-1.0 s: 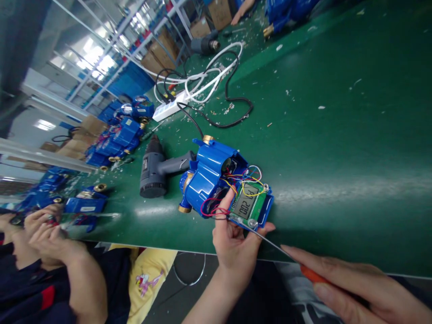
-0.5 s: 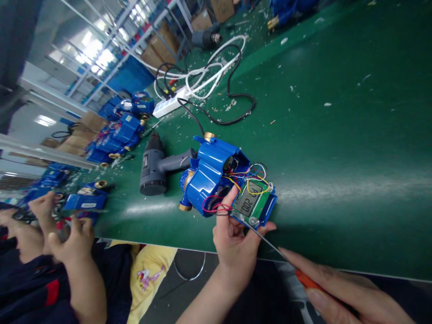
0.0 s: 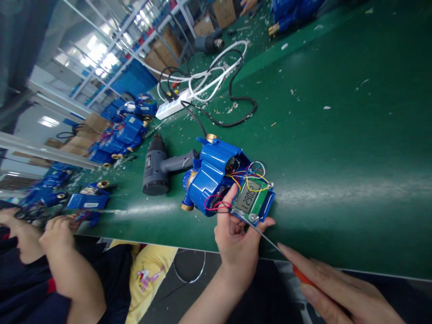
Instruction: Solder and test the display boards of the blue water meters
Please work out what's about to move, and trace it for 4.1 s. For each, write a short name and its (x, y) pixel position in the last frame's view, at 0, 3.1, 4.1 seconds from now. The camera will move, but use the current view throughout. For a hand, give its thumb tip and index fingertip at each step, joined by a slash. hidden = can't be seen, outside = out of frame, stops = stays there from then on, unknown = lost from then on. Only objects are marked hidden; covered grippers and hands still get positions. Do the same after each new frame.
orange-handled screwdriver: (299, 274) (378, 179) (333, 192)
LCD display board in blue holder: (252, 201) (251, 202) (239, 220)
left hand: (277, 220)/(236, 188) (272, 221)/(238, 190) (268, 225)/(240, 193)
right hand: (305, 283)/(285, 247) (377, 201)/(360, 163) (227, 218)/(234, 216)

